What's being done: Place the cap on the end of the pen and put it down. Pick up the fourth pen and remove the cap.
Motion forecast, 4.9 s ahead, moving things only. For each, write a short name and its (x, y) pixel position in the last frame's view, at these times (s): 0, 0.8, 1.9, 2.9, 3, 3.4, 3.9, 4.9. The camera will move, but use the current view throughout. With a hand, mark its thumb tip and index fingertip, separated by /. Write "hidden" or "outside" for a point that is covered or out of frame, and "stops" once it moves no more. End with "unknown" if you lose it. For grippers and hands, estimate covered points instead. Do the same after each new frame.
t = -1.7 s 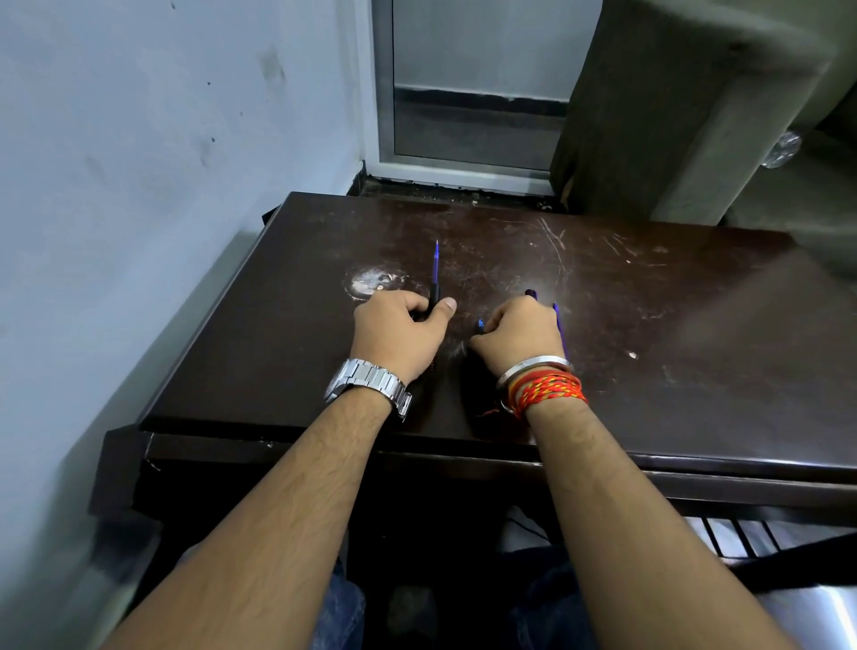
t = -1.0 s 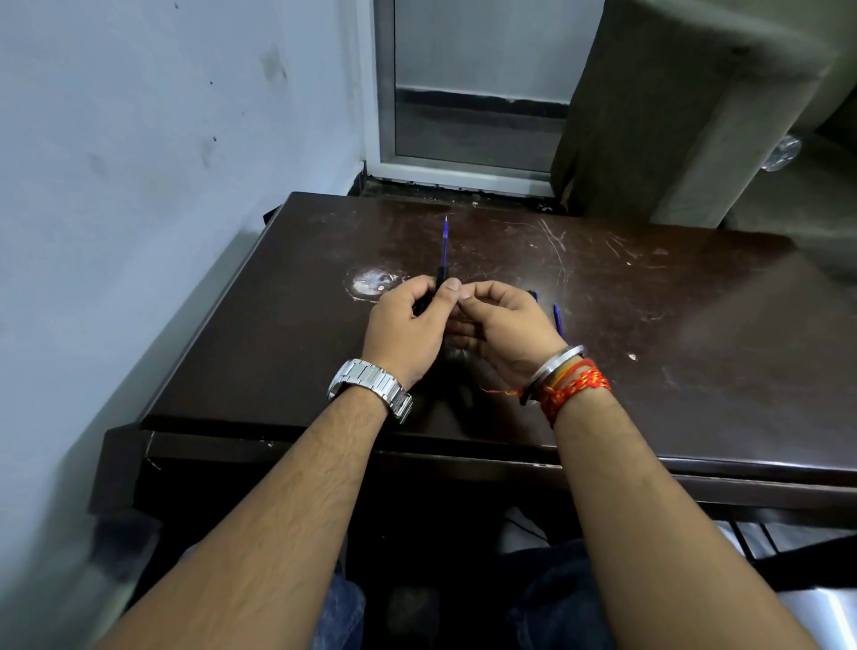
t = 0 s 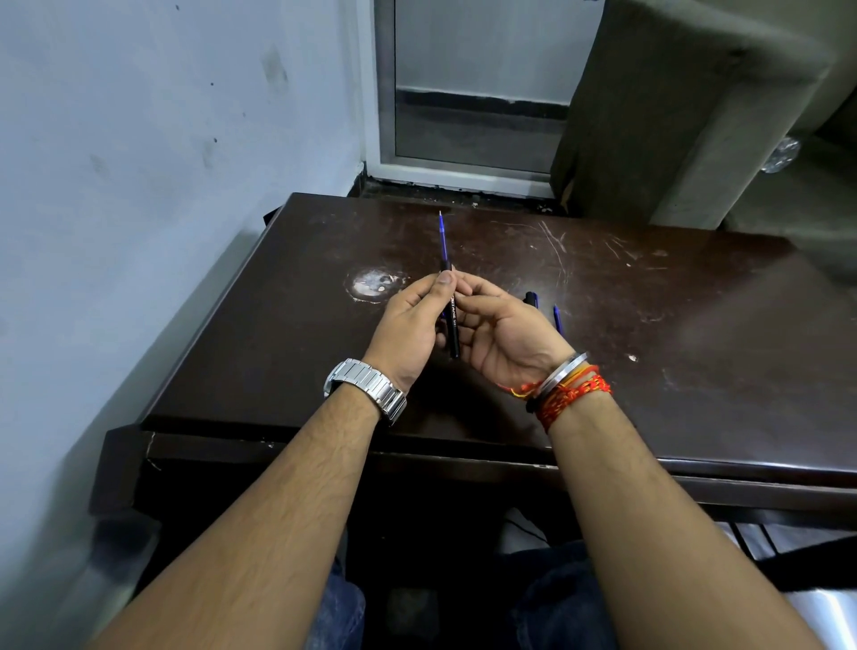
black pen barrel: (451, 316) (427, 287) (435, 308) (369, 315) (368, 313) (371, 295) (449, 322) (456, 329)
blue ink refill: (443, 240) (424, 245) (533, 265) (407, 336) (407, 336) (407, 336) hidden hidden
blue ink refill: (557, 322) hidden hidden hidden hidden (558, 320) (561, 247) (477, 259)
left hand: (451, 272)/(474, 296) (434, 274)/(444, 304) (447, 306)/(435, 334) (365, 335)/(357, 338) (366, 338)/(356, 339) (381, 305)/(377, 328) (465, 306)/(465, 287) (470, 323)/(476, 304)
right hand: (448, 296)/(435, 275) (493, 315)/(490, 310) (546, 247)/(535, 255) (485, 284)/(490, 289) (502, 282)/(505, 292) (565, 338)/(571, 341) (552, 279)/(540, 272) (458, 278)/(463, 278)

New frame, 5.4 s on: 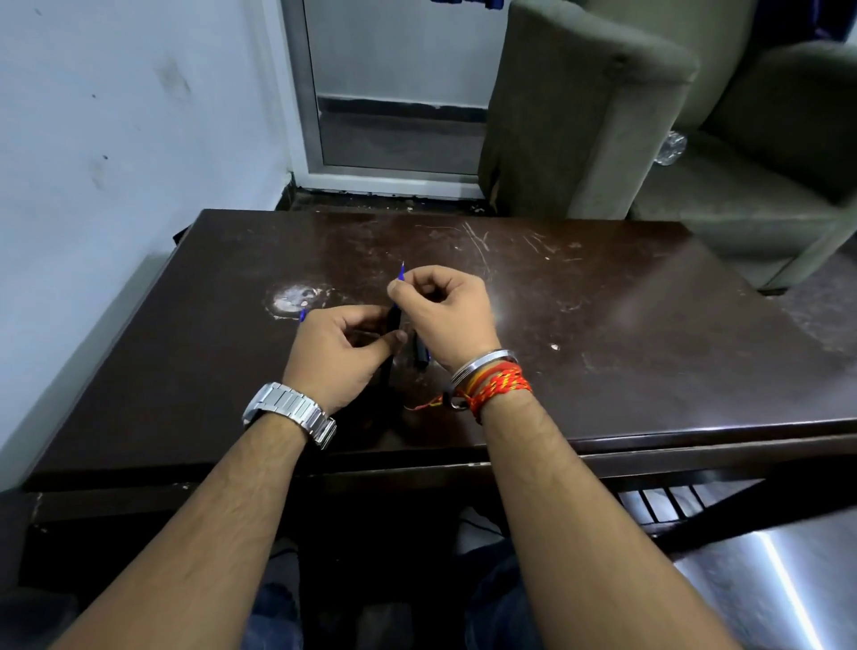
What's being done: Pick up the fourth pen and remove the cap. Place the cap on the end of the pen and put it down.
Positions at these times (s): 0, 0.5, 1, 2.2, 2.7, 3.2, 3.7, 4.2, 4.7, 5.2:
blue ink refill: (400, 275) (383, 275) (386, 280) hidden hidden hidden hidden hidden hidden hidden
blue pen tip section: (442, 342) (442, 342) (439, 331) (402, 282) stops
left hand: (405, 333)/(407, 313) (391, 322)/(389, 307) (395, 328)/(391, 312) (407, 336)/(403, 317) (409, 336)/(395, 318) (410, 331)/(393, 320) (405, 322)/(388, 294) (411, 317)/(384, 301) (407, 326)/(375, 290) (399, 326)/(393, 316)
right hand: (396, 285)/(396, 293) (463, 307)/(451, 312) (434, 333)/(456, 327) (398, 283)/(400, 295) (391, 279)/(412, 273) (393, 283)/(397, 277) (391, 286)/(391, 281) (388, 288)/(388, 283) (386, 288)/(384, 284) (388, 290)/(391, 282)

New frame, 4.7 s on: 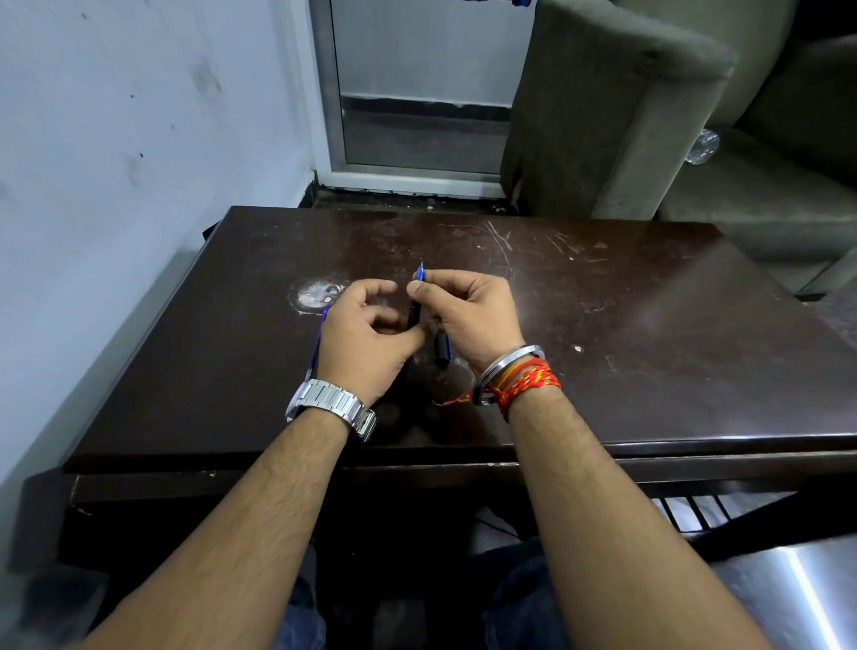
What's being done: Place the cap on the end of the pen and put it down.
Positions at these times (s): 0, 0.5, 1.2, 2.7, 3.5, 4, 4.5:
black pen barrel: (412, 322) (417, 324) (419, 328) (427, 319) (458, 342) (471, 343) (478, 349)
blue pen tip section: (419, 276) (423, 278) (422, 294) hidden hidden hidden hidden
dark pen cap: (442, 348) (442, 348) (452, 273) (438, 283) (458, 312) (465, 305) (470, 308)
left hand: (433, 324)/(401, 288) (424, 324)/(418, 314) (429, 342)/(421, 329) (422, 344)/(419, 356) (447, 354)/(428, 348) (443, 351)/(426, 352) (439, 349)/(425, 352)
right hand: (412, 286)/(411, 282) (414, 288)/(417, 280) (448, 281)/(447, 268) (414, 322)/(437, 257) (454, 327)/(459, 328) (476, 312)/(472, 319) (497, 327)/(503, 328)

